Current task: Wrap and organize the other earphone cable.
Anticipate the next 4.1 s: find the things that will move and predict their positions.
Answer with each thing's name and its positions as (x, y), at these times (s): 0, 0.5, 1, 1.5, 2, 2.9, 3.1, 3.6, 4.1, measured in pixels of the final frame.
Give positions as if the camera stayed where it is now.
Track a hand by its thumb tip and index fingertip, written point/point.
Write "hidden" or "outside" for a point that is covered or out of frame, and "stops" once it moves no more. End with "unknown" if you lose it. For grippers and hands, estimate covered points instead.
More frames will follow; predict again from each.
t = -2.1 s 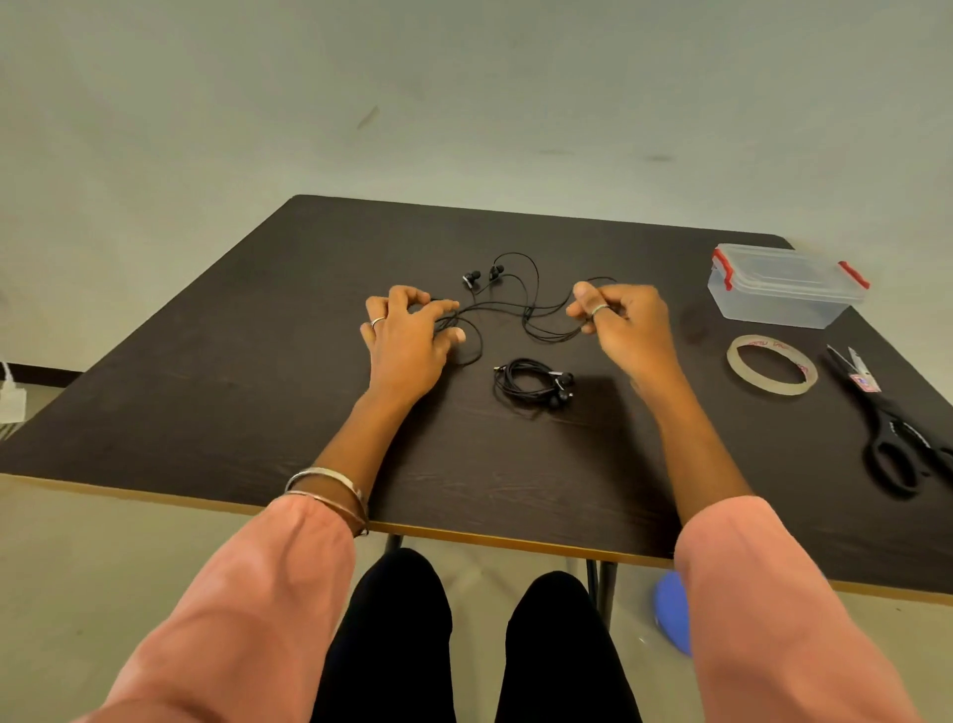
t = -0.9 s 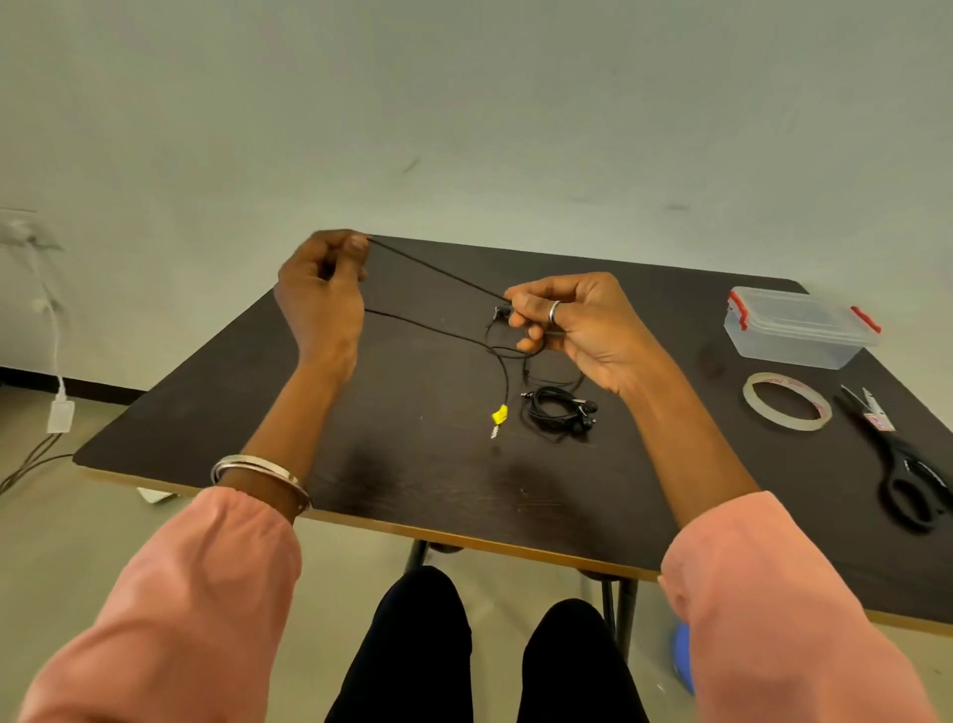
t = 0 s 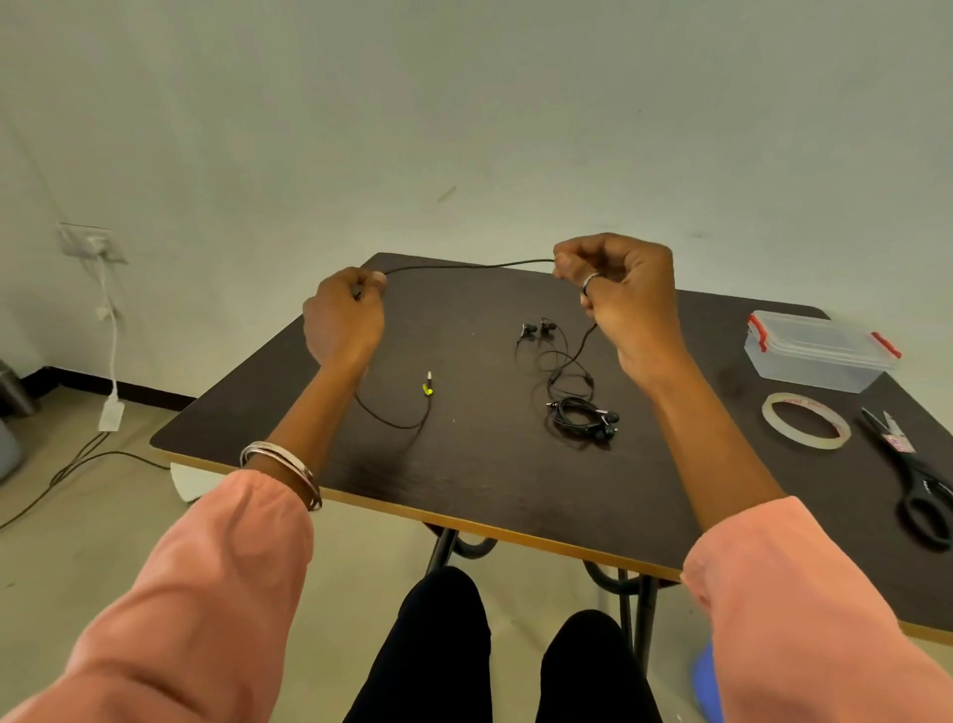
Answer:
black earphones with yellow-tagged plug: (499, 283) (501, 282) (465, 250) (499, 277) (465, 281) (412, 226) (420, 219) (416, 278) (457, 322)
left hand: (375, 272)/(381, 281) (485, 272)/(490, 292) (306, 177)/(290, 144) (404, 258)/(368, 241) (455, 232)/(467, 254) (328, 123)/(353, 144) (335, 125)/(357, 145) (383, 188)/(399, 202) (481, 253)/(484, 282)
right hand: (560, 261)/(557, 253) (519, 260)/(542, 243) (575, 324)/(565, 317) (581, 244)/(577, 247) (513, 244)/(504, 222) (524, 311)/(518, 315) (545, 284)/(541, 287) (549, 361)/(527, 352) (472, 283)/(471, 249)

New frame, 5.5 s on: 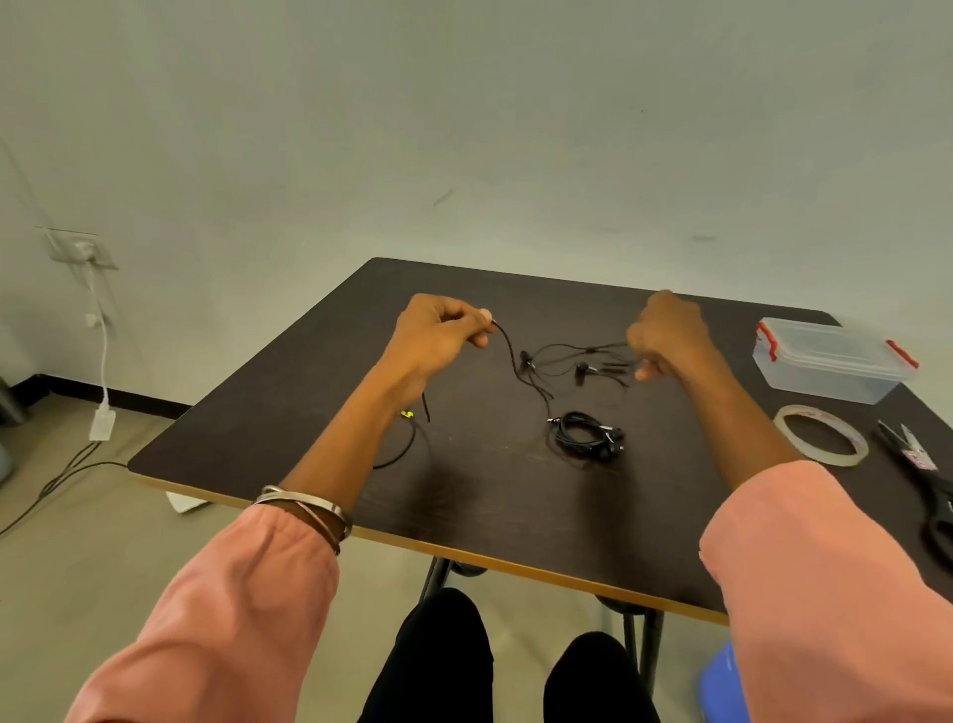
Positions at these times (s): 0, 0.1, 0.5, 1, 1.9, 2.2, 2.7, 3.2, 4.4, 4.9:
black earphones with yellow-tagged plug: (518, 365) (544, 359) (568, 349) (555, 356) (564, 364) (578, 357) (579, 367) (587, 362) (575, 367) (575, 358)
left hand: (486, 308)/(494, 329) (503, 306)/(509, 322) (523, 304)/(523, 317) (530, 328)/(531, 332) (517, 332)/(519, 340) (510, 328)/(513, 334) (533, 344)/(537, 357) (533, 355)/(548, 361) (545, 364)/(562, 345) (554, 366)/(575, 346)
right hand: (643, 335)/(643, 341) (588, 311)/(595, 305) (587, 291)/(578, 291) (578, 333)/(579, 309) (578, 351)/(580, 302) (541, 351)/(540, 327) (616, 324)/(604, 317) (643, 338)/(632, 298) (578, 336)/(572, 330) (590, 340)/(575, 323)

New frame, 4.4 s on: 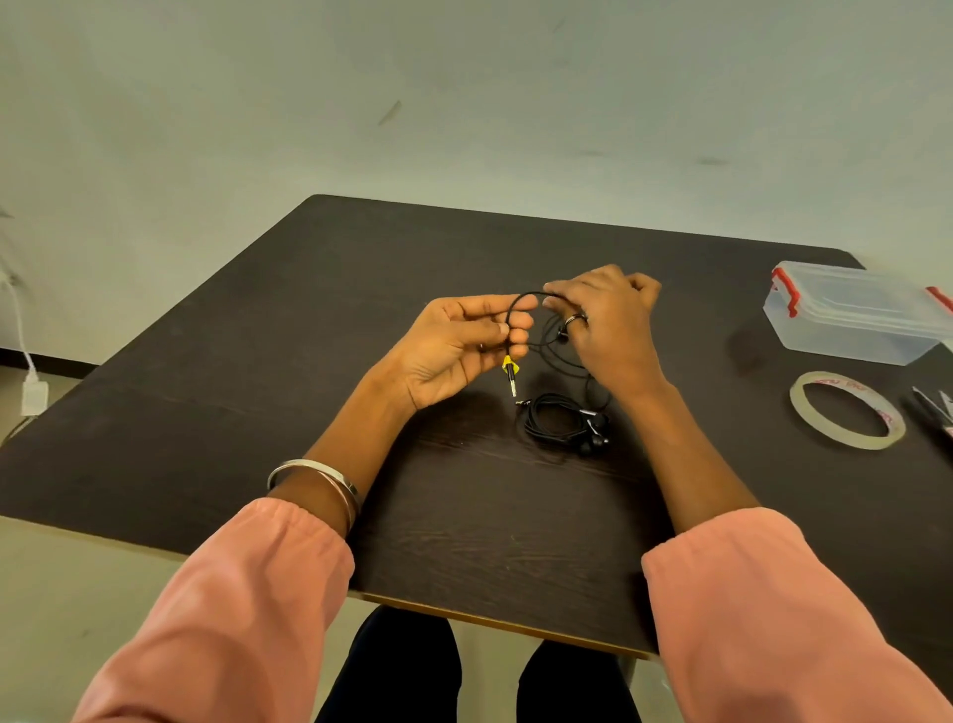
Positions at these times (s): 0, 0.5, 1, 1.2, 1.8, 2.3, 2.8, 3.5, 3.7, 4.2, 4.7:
black earphones with yellow-tagged plug: (548, 335) (548, 325) (530, 316) (542, 312) (544, 312) (531, 320) (560, 338) (526, 313) (521, 319) (513, 323) (553, 339)
left hand: (509, 334)/(531, 308) (518, 340)/(546, 311) (470, 284)/(470, 244) (469, 286)/(461, 249) (467, 289)/(460, 247) (483, 308)/(473, 264) (521, 354)/(541, 294) (480, 287)/(476, 237) (463, 284)/(453, 245) (461, 287)/(456, 257) (519, 352)/(545, 305)
right hand: (552, 295)/(545, 287) (567, 300)/(549, 277) (542, 321)/(508, 290) (521, 329)/(491, 302) (518, 340)/(479, 322) (518, 322)/(509, 323) (554, 278)/(550, 275) (514, 320)/(494, 305) (494, 341)/(479, 329) (510, 328)/(492, 319) (561, 268)/(557, 260)

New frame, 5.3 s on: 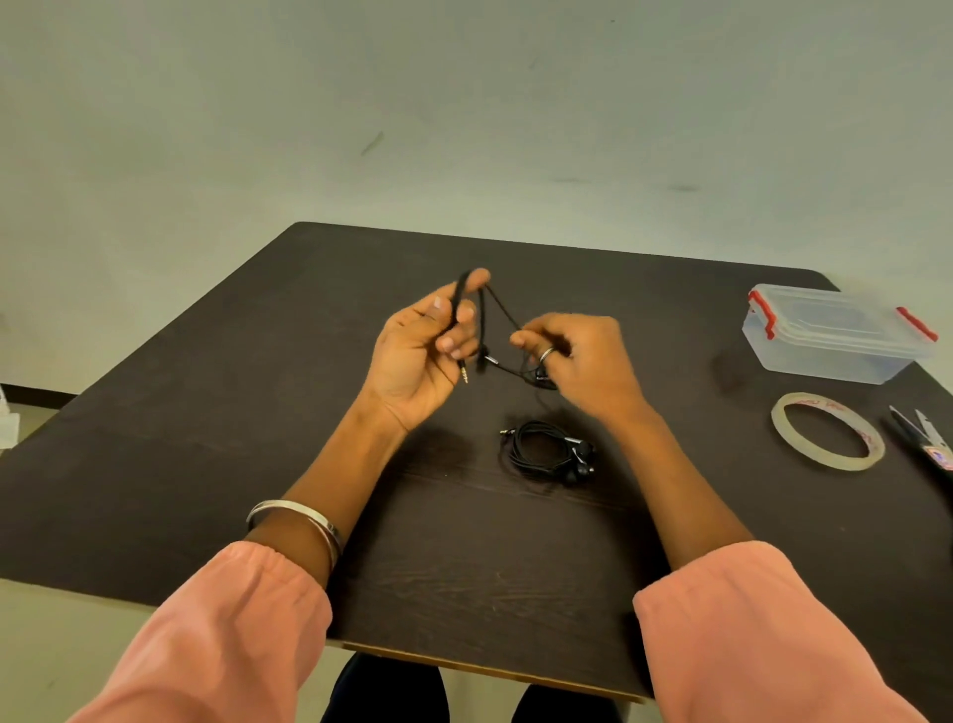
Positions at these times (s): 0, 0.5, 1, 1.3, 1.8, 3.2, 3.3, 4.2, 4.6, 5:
black earphones with yellow-tagged plug: (499, 335) (472, 352) (530, 352) (530, 354) (469, 328) (538, 348) (538, 348) (459, 318) (443, 331) (492, 357)
left hand: (453, 300)/(488, 284) (432, 311)/(443, 305) (495, 346)/(524, 328) (497, 337)/(530, 339) (429, 299)/(458, 286) (493, 345)/(511, 352) (494, 344)/(509, 358) (421, 294)/(448, 278) (421, 293)/(427, 277) (476, 335)/(496, 318)
right hand: (513, 333)/(516, 338) (465, 369)/(463, 365) (553, 286)/(549, 279) (567, 301)/(559, 287) (493, 365)/(484, 355) (597, 305)/(575, 293) (613, 306)/(589, 293) (506, 357)/(492, 326) (464, 369)/(458, 342) (501, 331)/(499, 333)

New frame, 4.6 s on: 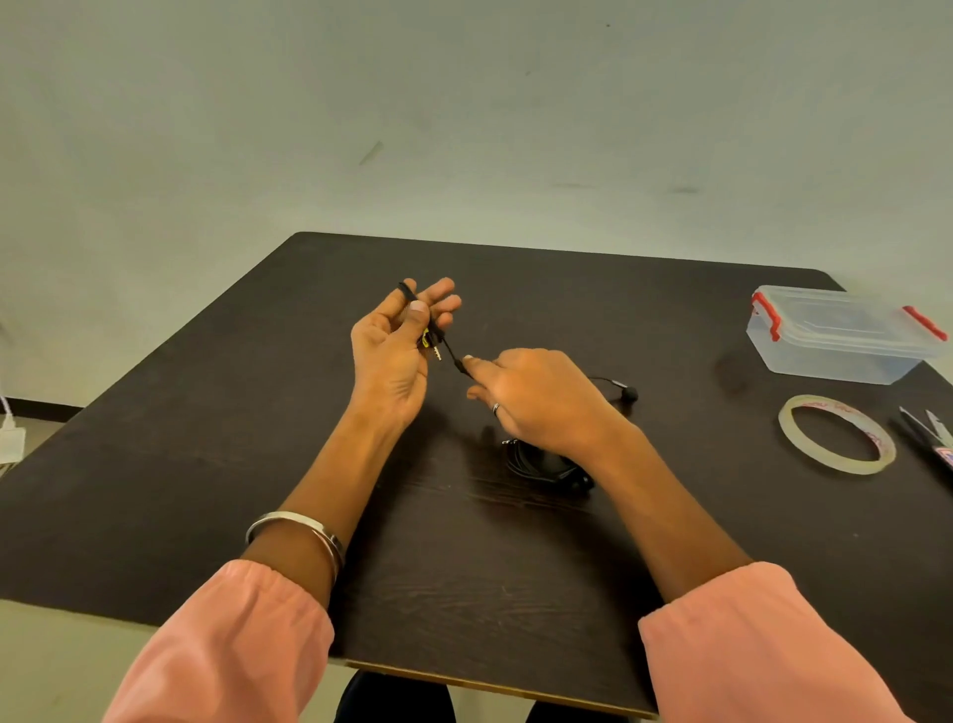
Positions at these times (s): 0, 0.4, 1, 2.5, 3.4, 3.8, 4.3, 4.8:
black earphones with yellow-tagged plug: (444, 340) (493, 366) (521, 370) (484, 341) (449, 329) (462, 352) (515, 374) (490, 360)
left hand: (421, 302)/(427, 286) (478, 343)/(497, 325) (501, 348)/(524, 367) (458, 316)/(490, 317) (427, 302)/(453, 292) (463, 328)/(483, 331) (511, 349)/(539, 372) (482, 321)/(493, 345)
right hand: (466, 379)/(460, 351) (503, 340)/(500, 342) (569, 318)/(558, 314) (516, 339)/(499, 344) (488, 372)/(483, 363) (479, 369)/(481, 366) (545, 334)/(523, 328) (522, 310)/(518, 319)

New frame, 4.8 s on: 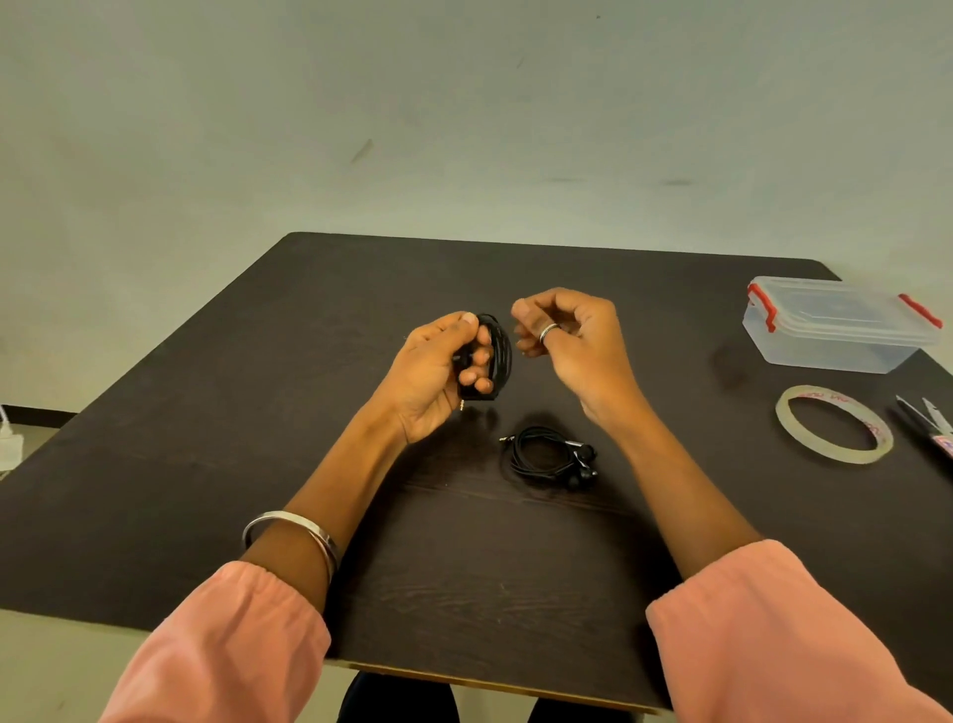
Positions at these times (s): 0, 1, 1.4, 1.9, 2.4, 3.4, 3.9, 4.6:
black earphones with yellow-tagged plug: (485, 358) (507, 359) (499, 361) (512, 353) (497, 362) (500, 351) (488, 351) (479, 349)
left hand: (477, 319)/(488, 342) (480, 331)/(493, 354) (472, 325)/(487, 351) (489, 333)/(494, 350) (478, 334)/(487, 345) (472, 335)/(490, 338) (460, 317)/(478, 333) (443, 320)/(468, 338)
right hand: (516, 307)/(513, 316) (523, 347)/(505, 349) (502, 352)/(510, 305) (517, 323)/(507, 321) (520, 363)/(505, 359) (518, 334)/(510, 323) (592, 359)/(537, 352) (497, 342)/(499, 313)

